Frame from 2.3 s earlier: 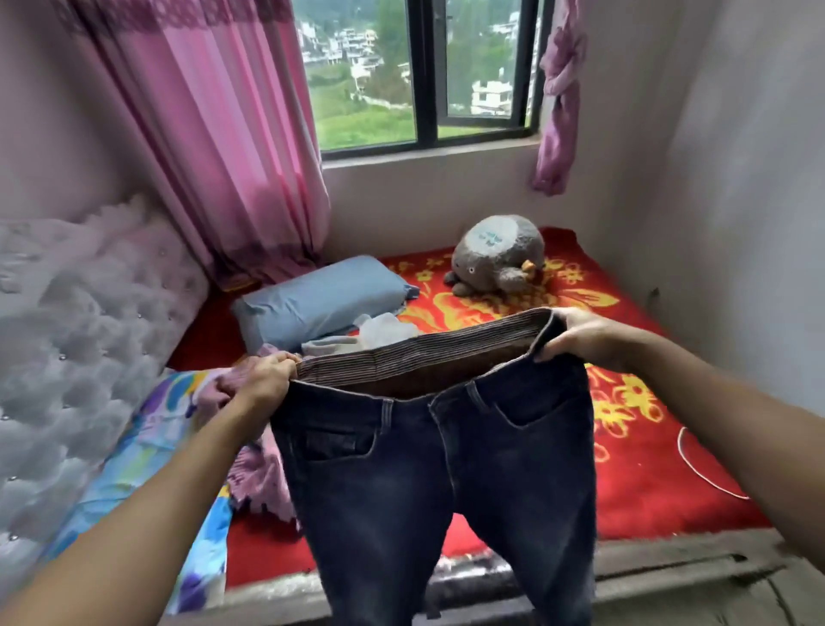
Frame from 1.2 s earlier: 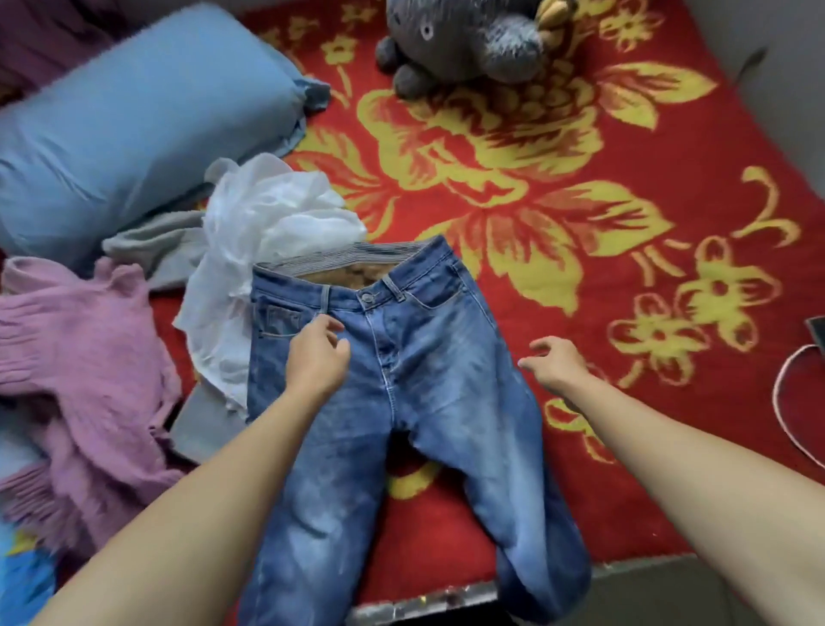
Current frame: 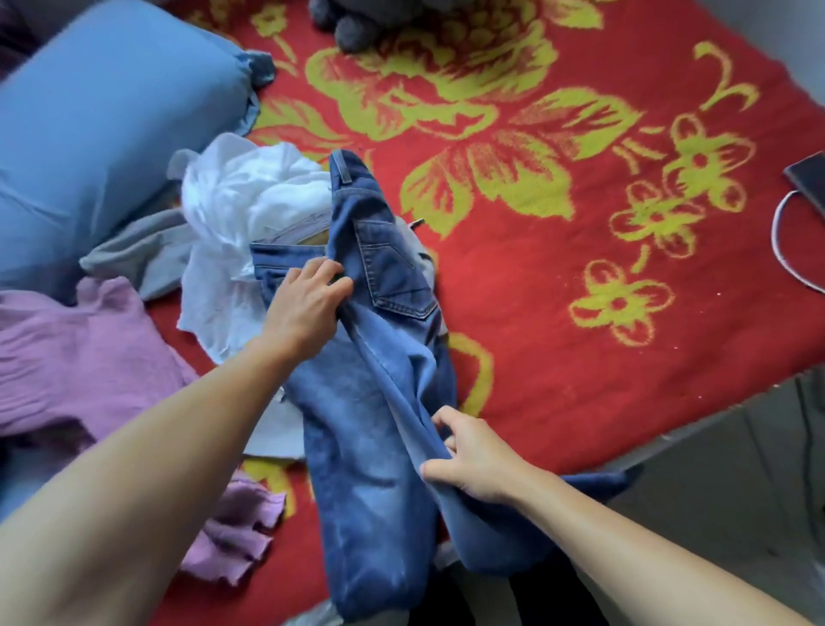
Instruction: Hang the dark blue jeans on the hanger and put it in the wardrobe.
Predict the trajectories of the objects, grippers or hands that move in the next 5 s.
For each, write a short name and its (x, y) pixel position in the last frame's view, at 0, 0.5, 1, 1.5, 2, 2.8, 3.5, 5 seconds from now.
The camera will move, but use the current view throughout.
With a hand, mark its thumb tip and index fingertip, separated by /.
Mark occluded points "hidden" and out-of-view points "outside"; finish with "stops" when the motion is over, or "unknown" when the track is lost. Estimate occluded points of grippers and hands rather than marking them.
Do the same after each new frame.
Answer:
dark blue jeans: (387, 381) (354, 416) (356, 424) (354, 448) (352, 442) (334, 428) (320, 400) hidden
left hand: (324, 308)/(336, 296) (292, 416)/(287, 406) (345, 527)/(334, 533) (326, 571)/(324, 576) (300, 604)/(306, 597) (272, 388)/(272, 390) (277, 339)/(254, 333) unknown
right hand: (426, 471)/(434, 447) (410, 510)/(415, 479) outside/(434, 625) (434, 592)/(430, 577) (425, 606)/(420, 612) (363, 320)/(383, 307) (338, 305)/(346, 270) unknown

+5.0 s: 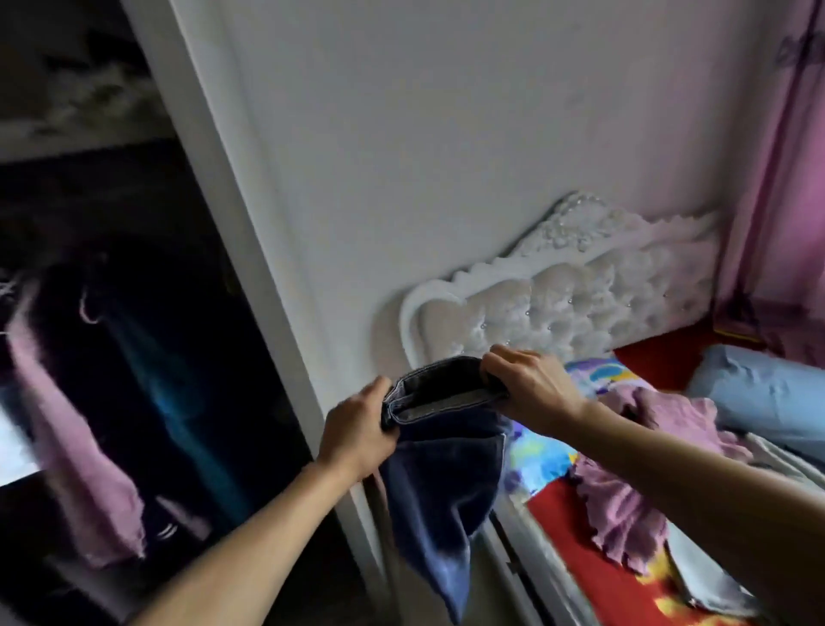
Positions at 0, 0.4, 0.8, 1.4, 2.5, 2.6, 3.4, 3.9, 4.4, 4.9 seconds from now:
dark blue jeans: (445, 484) (225, 550) (65, 547) (77, 417) (28, 426) (30, 432) (71, 472) (126, 472) (122, 475) (117, 432)
lime green hanger: hidden (220, 253) (220, 253) (212, 247) (65, 295) (62, 312) (93, 379) (101, 366) (100, 372) (139, 449)
left hand: (396, 425)/(393, 404) (149, 456)/(143, 433) (30, 425)/(15, 413) (58, 349)/(56, 338) (49, 327)/outside (46, 328)/(24, 282) (79, 360)/(24, 350) (76, 397)/(60, 335) (62, 355)/(66, 354) (110, 419)/(108, 420)
right hand: (502, 396)/(496, 380) (267, 406)/(268, 389) (145, 396)/(141, 361) (195, 237)/(206, 232) (48, 303)/(75, 312) (30, 329)/(59, 337) (131, 388)/(153, 367) (164, 349)/(156, 356) (152, 343)/(156, 363) (127, 257)/(144, 263)

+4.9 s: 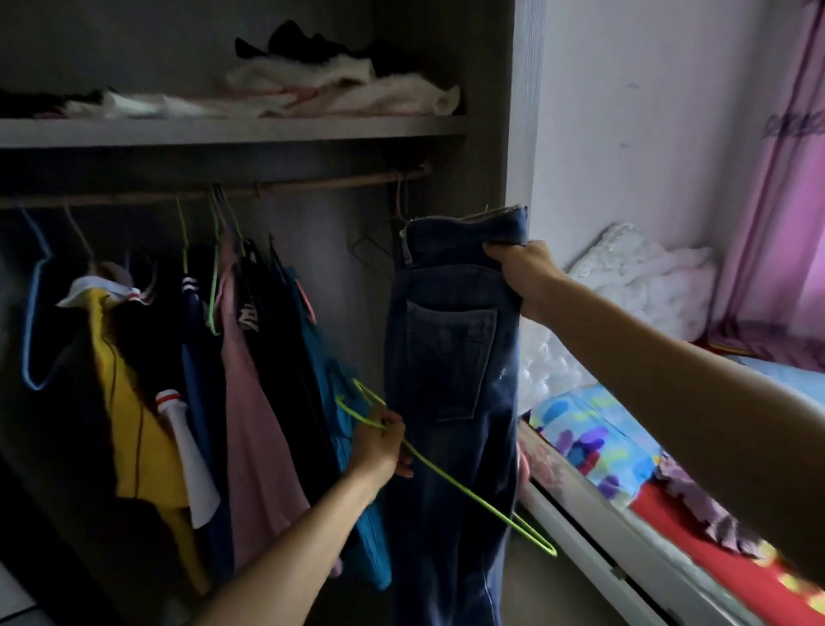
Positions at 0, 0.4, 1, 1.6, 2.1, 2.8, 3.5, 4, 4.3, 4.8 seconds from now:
dark blue jeans: (451, 432) (456, 440) (402, 515) (418, 506) (407, 458) (359, 345) (337, 359) (340, 338) (370, 345) (400, 399)
lime green hanger: (419, 458) (389, 459) (395, 407) (400, 368) (388, 301) (335, 228) (324, 257) (337, 243) (347, 240) (345, 236)
pink wire hanger: (414, 252) (414, 252) (414, 252) (414, 252) (414, 252) (414, 252) (403, 246) (396, 225) (404, 242) (474, 310)
left hand: (397, 424)/(401, 425) (377, 392)/(383, 398) (405, 375)/(414, 358) (376, 357)/(377, 371) (376, 282)/(387, 271) (331, 209)/(337, 203) (330, 234)/(327, 234) (337, 216)/(334, 206) (351, 221)/(348, 217) (411, 262)/(413, 259)
right hand: (480, 246)/(481, 254) (547, 273)/(548, 279) (515, 403)/(527, 374) (470, 345)/(495, 355) (475, 363)/(480, 366) (398, 279)/(398, 270) (434, 258)/(436, 245) (417, 234)/(421, 233) (425, 246)/(424, 244) (531, 323)/(529, 322)

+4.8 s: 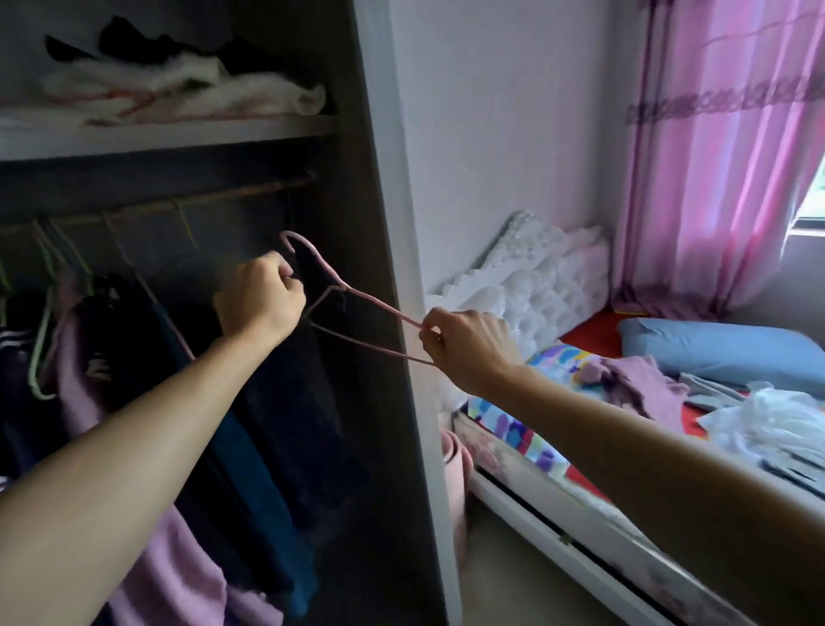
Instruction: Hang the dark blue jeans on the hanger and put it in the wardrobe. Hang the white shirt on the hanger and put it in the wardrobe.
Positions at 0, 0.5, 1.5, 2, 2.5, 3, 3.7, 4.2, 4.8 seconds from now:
pink wire hanger: (367, 320) (652, 468) outside outside outside stops
gray sweatpants: (793, 471) (793, 471) (793, 471) (793, 471) (793, 471) outside outside outside outside
left hand: (288, 278)/(290, 274) (560, 381)/(557, 377) outside outside outside (782, 492)/(789, 488) outside outside (781, 369)/(804, 368)
right hand: (424, 325)/(424, 324) (790, 495)/(778, 482) outside outside outside (821, 522)/outside outside outside outside

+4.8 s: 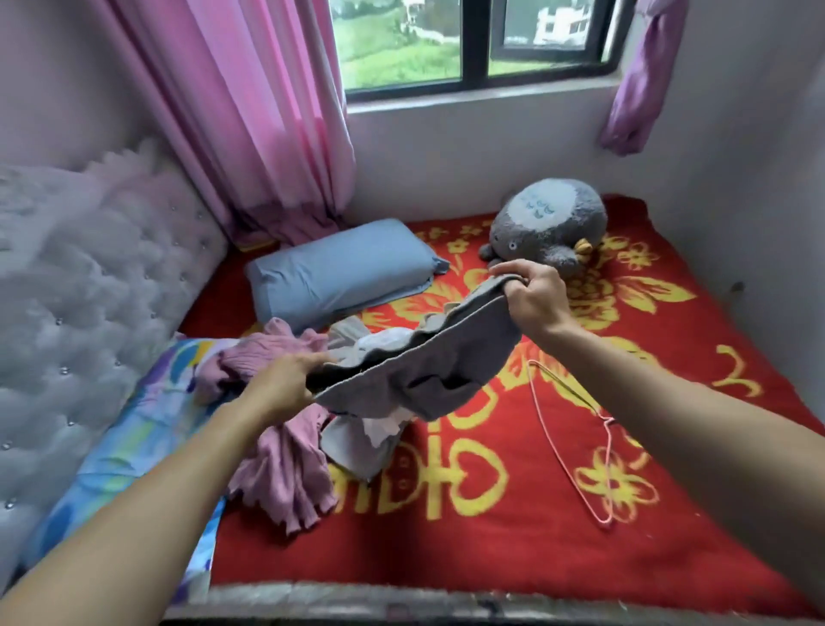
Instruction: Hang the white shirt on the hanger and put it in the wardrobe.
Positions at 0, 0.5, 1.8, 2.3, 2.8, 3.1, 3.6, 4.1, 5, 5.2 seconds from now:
gray sweatpants: (425, 368) (332, 437) (357, 586) (433, 451) (434, 468) (431, 484) (418, 498) (429, 492) (493, 514) (493, 514)
white shirt: (380, 346) (380, 346) (380, 346) (380, 346) (380, 346) (380, 346) outside (477, 593) (421, 561) (446, 506)
left hand: (313, 390)/(339, 368) (82, 243)/(109, 291) (173, 394)/(199, 342) (363, 370)/(356, 369) (362, 481)/(357, 475) (359, 604)/(330, 596) (352, 598)/(343, 585) (411, 598)/(408, 596) (405, 426)/(408, 440) (359, 400)/(365, 404)
right hand: (509, 285)/(486, 277) (568, 100)/(500, 57) (559, 352)/(533, 288) (496, 343)/(499, 344) (464, 428)/(459, 420) (412, 591)/(413, 585) (423, 533)/(420, 537) (479, 495)/(477, 498) (433, 515)/(445, 530) (450, 418)/(443, 422)

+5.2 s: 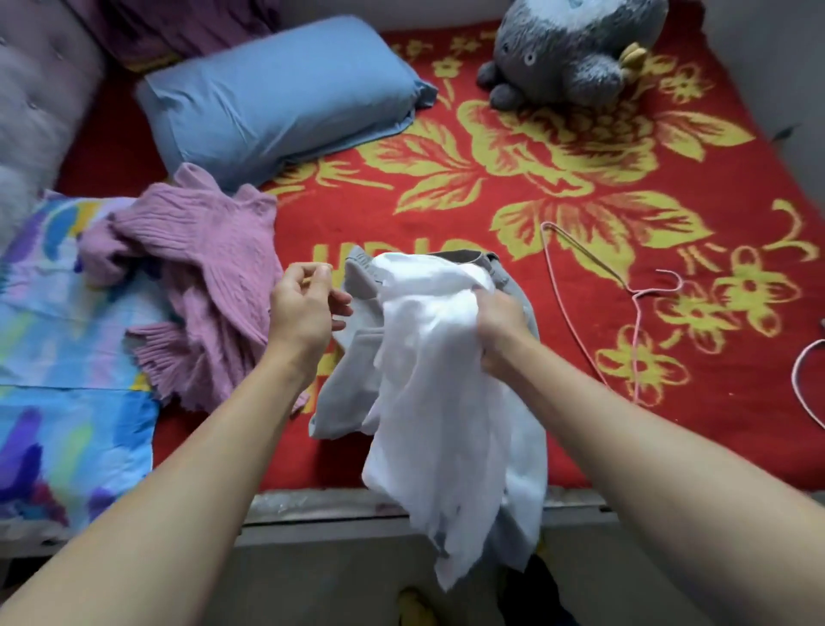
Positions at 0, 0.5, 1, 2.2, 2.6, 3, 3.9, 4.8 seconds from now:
white shirt: (436, 394) (439, 329) (451, 309) (449, 284) (460, 297) (451, 319) (441, 347) (455, 373)
left hand: (322, 269)/(332, 275) (362, 391)/(358, 386) (394, 322)/(394, 324) (328, 294)/(325, 298) (361, 286)/(349, 271) (395, 329)/(377, 323) (397, 316)/(390, 279) (426, 342)/(399, 325)
right hand: (464, 294)/(453, 300) (512, 303)/(521, 296) (482, 340)/(481, 339) (527, 272)/(532, 289) (542, 272)/(536, 273) (521, 423)/(503, 427) (532, 410)/(529, 399) (498, 401)/(499, 408)

